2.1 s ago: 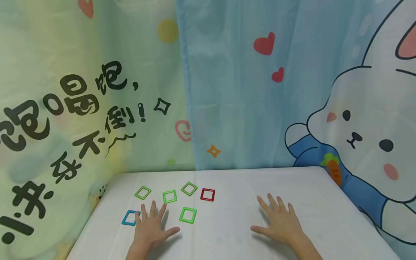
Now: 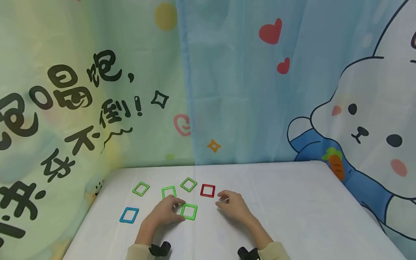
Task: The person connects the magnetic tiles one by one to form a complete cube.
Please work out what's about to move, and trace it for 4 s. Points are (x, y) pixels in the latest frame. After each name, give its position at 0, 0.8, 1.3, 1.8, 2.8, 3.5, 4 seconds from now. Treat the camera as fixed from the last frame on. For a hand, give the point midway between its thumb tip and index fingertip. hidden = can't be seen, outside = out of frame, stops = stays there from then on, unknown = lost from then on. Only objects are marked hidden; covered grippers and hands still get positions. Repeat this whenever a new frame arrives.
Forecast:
green square magnetic tile: (189, 212) (201, 219) (207, 223) stops
red and green square magnetic tile: (207, 191) (207, 191) (208, 191) (208, 191) (208, 189) (206, 194) (206, 202)
left hand: (201, 206) (212, 213) (217, 217) stops
right hand: (230, 195) (232, 188) (226, 183) (226, 185) (226, 183) (224, 186) (224, 193)

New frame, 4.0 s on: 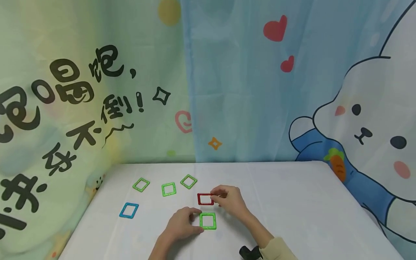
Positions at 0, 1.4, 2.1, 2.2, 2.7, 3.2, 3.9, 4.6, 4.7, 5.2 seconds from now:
red and green square magnetic tile: (205, 199) (206, 207) (206, 208) (206, 208) (206, 208) (206, 209) (207, 209) (212, 207) stops
right hand: (224, 191) (224, 199) stops

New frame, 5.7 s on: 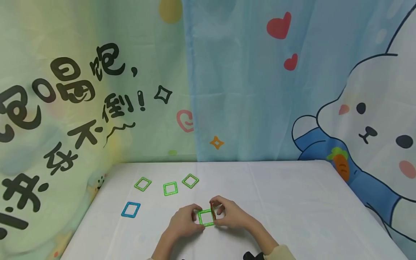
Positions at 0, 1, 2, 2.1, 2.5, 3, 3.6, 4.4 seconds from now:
left hand: (218, 213) (217, 212) (207, 192) (204, 188) (205, 182) (207, 184) (206, 176) (204, 179)

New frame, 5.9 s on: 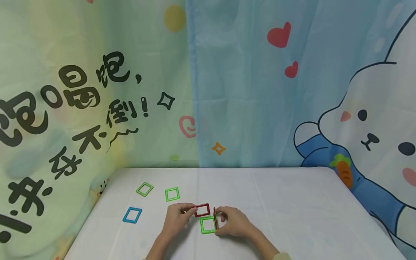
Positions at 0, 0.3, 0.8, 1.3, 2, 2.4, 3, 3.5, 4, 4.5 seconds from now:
red and green square magnetic tile: (202, 210) (202, 212) (205, 214) (206, 213) (207, 212) (210, 213) (212, 214) stops
left hand: (212, 202) (212, 204) (215, 207) (214, 211) (216, 213) (218, 211) (220, 212) (221, 212) (220, 212) (209, 208)

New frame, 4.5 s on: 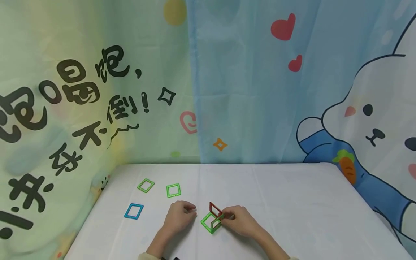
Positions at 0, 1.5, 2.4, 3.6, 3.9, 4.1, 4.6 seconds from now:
green square magnetic tile: (174, 191) (173, 190) (182, 192) (202, 206) (203, 208) stops
left hand: (210, 205) (186, 186) (192, 187) (211, 199) (213, 199) stops

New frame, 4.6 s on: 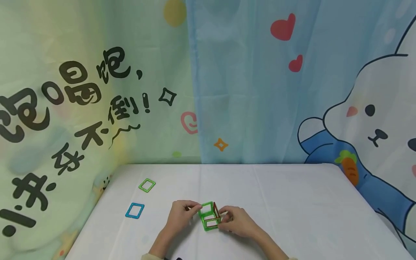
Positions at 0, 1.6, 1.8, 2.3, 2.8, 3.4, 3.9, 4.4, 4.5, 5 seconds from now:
left hand: (216, 201) (217, 216) (217, 217) (217, 217) (213, 204) (218, 204) (213, 201) (188, 207) (180, 205) (152, 206)
right hand: (230, 214) (225, 207) stops

